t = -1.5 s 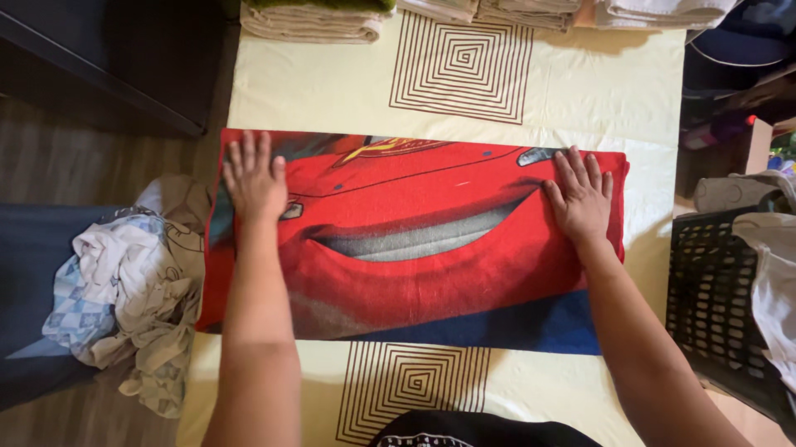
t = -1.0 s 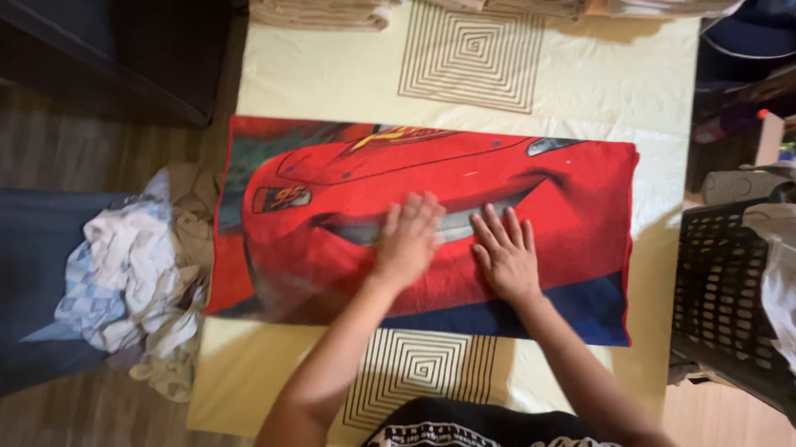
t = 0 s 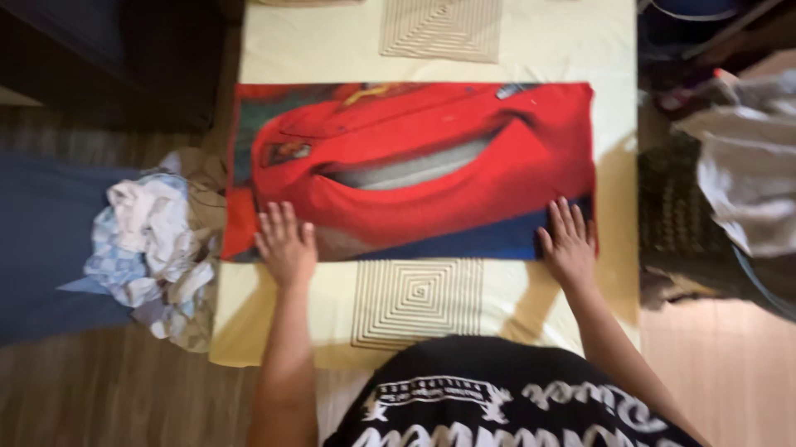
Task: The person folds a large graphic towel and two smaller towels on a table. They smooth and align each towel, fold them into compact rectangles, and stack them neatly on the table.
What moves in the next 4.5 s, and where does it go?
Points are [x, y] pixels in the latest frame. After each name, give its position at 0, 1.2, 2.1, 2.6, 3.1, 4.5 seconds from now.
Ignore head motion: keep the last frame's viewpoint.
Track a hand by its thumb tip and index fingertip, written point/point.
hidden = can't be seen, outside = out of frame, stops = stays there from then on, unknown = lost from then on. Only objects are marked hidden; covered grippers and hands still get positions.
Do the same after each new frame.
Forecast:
red cartoon car towel: [413, 171] [418, 188] [458, 183] [485, 187] [490, 189] [474, 179]
left hand: [308, 224]/[284, 201] [252, 238]/[240, 241] [383, 177]/[365, 171] [473, 245]/[468, 205] [483, 253]/[486, 229] [366, 118]/[369, 107]
right hand: [541, 229]/[556, 202] [552, 235]/[570, 208] [451, 258]/[440, 241] [466, 197]/[471, 209] [468, 192]/[470, 191] [459, 122]/[454, 120]

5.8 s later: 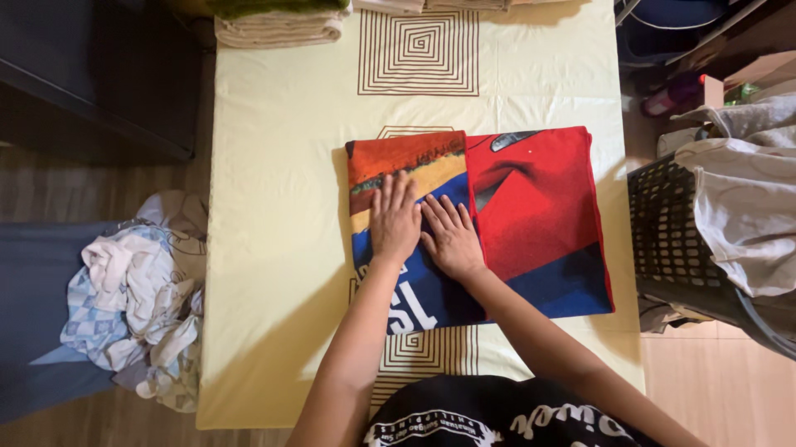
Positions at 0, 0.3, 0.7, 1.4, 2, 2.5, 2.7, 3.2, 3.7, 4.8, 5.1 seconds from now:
red cartoon car towel: [476, 227] [476, 227] [476, 227] [470, 217] [472, 222] [433, 230] [423, 226] [416, 228] [414, 233] [401, 222] [401, 222]
left hand: [418, 200]/[410, 171] [397, 185]/[372, 159] [405, 235]/[382, 208] [405, 244]/[379, 216] [409, 244]/[389, 220] [406, 205]/[403, 197] [388, 203]/[385, 193] [369, 211]/[360, 194] [364, 211]/[356, 195] [410, 176]/[391, 148] [389, 159]/[361, 135]
right hand: [421, 232]/[424, 199] [432, 225]/[437, 193] [444, 269]/[445, 235] [568, 217]/[588, 215] [536, 202]/[546, 180] [415, 248]/[411, 228] [409, 256]/[405, 238] [443, 277]/[441, 246] [433, 288]/[429, 255] [413, 182]/[412, 145] [408, 178]/[410, 137]

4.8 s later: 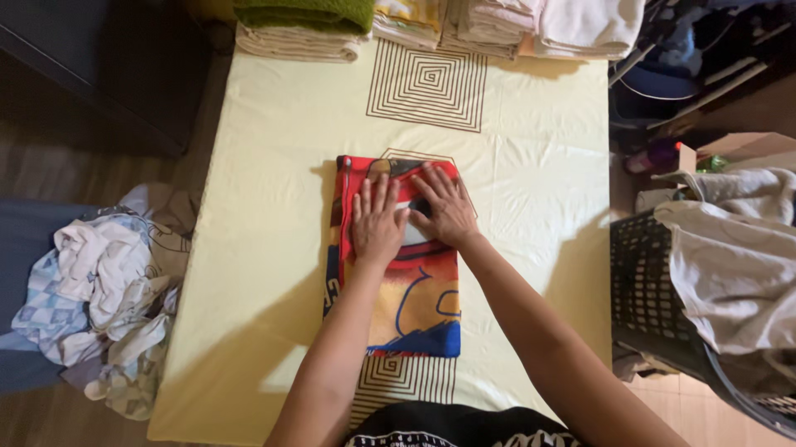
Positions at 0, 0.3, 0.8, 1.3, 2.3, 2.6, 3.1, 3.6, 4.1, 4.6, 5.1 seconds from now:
red cartoon car towel: [396, 255] [396, 255] [396, 255] [396, 255] [408, 269] [389, 221] outside outside outside stops
left hand: [409, 209]/[395, 179] [390, 189]/[367, 162] [367, 197]/[342, 171] [404, 295]/[392, 264] [359, 320]/[347, 288] [319, 217]/[325, 174] outside outside [458, 315]/[465, 299] [469, 328]/[479, 300] [466, 325]/[475, 297]
right hand: [411, 215]/[414, 179] [407, 210]/[414, 171] [433, 232]/[455, 203] [409, 317]/[409, 281] [457, 305]/[450, 296] [472, 231]/[468, 189] outside [379, 39]/[384, 7] [473, 315]/[472, 298] [540, 327]/[544, 309] [755, 206]/[777, 199]

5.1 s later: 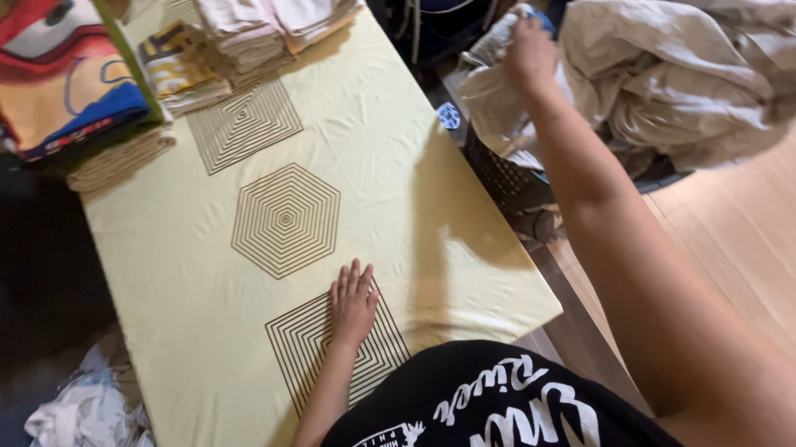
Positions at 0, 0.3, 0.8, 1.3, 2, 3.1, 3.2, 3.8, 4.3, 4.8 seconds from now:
blue hand towel: [540, 21] [542, 28] [548, 28] [590, 13] [514, 104] [351, 224] [381, 239] [294, 276] [261, 299] [223, 156]
left hand: [377, 292]/[368, 264] [375, 290]/[365, 263] [374, 288]/[364, 261] [450, 149]/[441, 108] [480, 139]/[479, 124] [163, 251]/[122, 245] [253, 272]/[200, 246] [150, 304]/[141, 284] outside outside
right hand: [513, 45]/[522, 29] [526, 46]/[550, 10] [539, 51]/[542, 45] outside [532, 124]/[548, 62] [393, 186]/[371, 173] [355, 234]/[326, 219] [393, 262]/[387, 253] [503, 179]/[487, 159] unknown

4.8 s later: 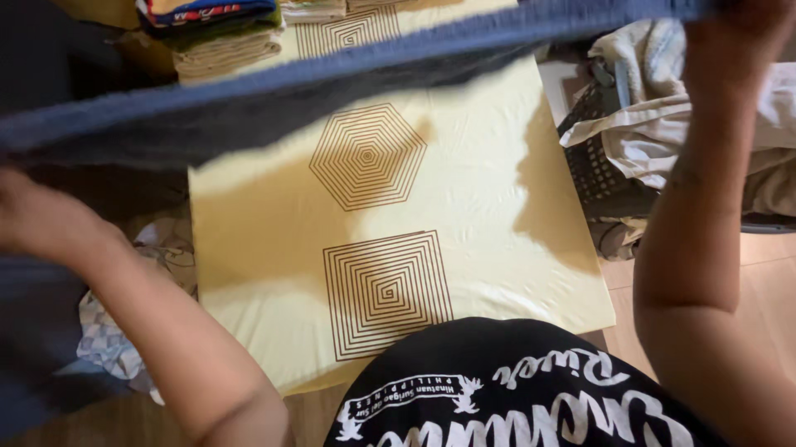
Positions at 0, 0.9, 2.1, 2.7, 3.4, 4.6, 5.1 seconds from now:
blue hand towel: [354, 81] [371, 198] [370, 222] [367, 199] [365, 193] [400, 207] [408, 200]
left hand: [50, 176]/[30, 142] [264, 290]/[259, 270] [128, 318]/[113, 314] [191, 165]/[158, 154] [280, 264]/[254, 251] [313, 276]/[311, 270] [478, 96]/[478, 99]

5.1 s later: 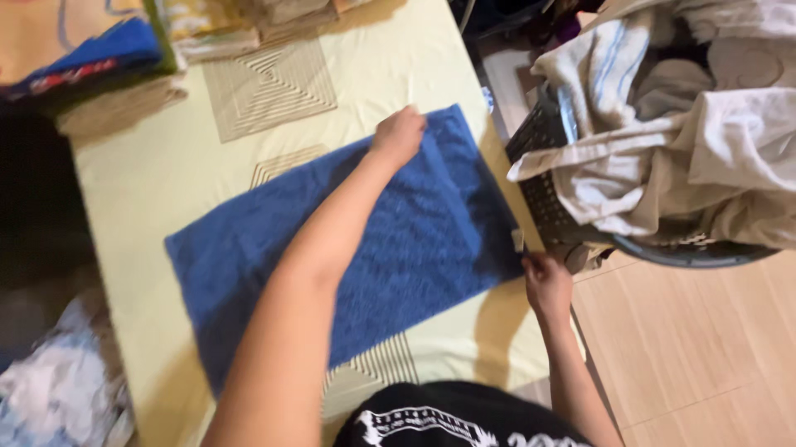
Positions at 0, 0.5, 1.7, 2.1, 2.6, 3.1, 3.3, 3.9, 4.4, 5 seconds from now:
blue hand towel: [354, 248] [369, 242] [300, 267] [293, 272] [290, 274] [289, 283] stops
left hand: [418, 127]/[419, 130] [461, 103]/[464, 105] [313, 170]/[311, 162] [305, 177]/[303, 167] [311, 185]/[300, 172] [375, 254]/[350, 226] [376, 250]/[352, 222] [374, 179]/[369, 148] [250, 265]/[221, 253] [334, 251]/[343, 224]
right hand: [524, 260]/[530, 256] [536, 266]/[542, 260] [385, 327]/[386, 323] [383, 340]/[385, 335] [388, 350]/[377, 332] [391, 302]/[381, 272] [392, 302]/[383, 272] [389, 302]/[380, 270] [391, 297]/[383, 266] [392, 331]/[383, 299]

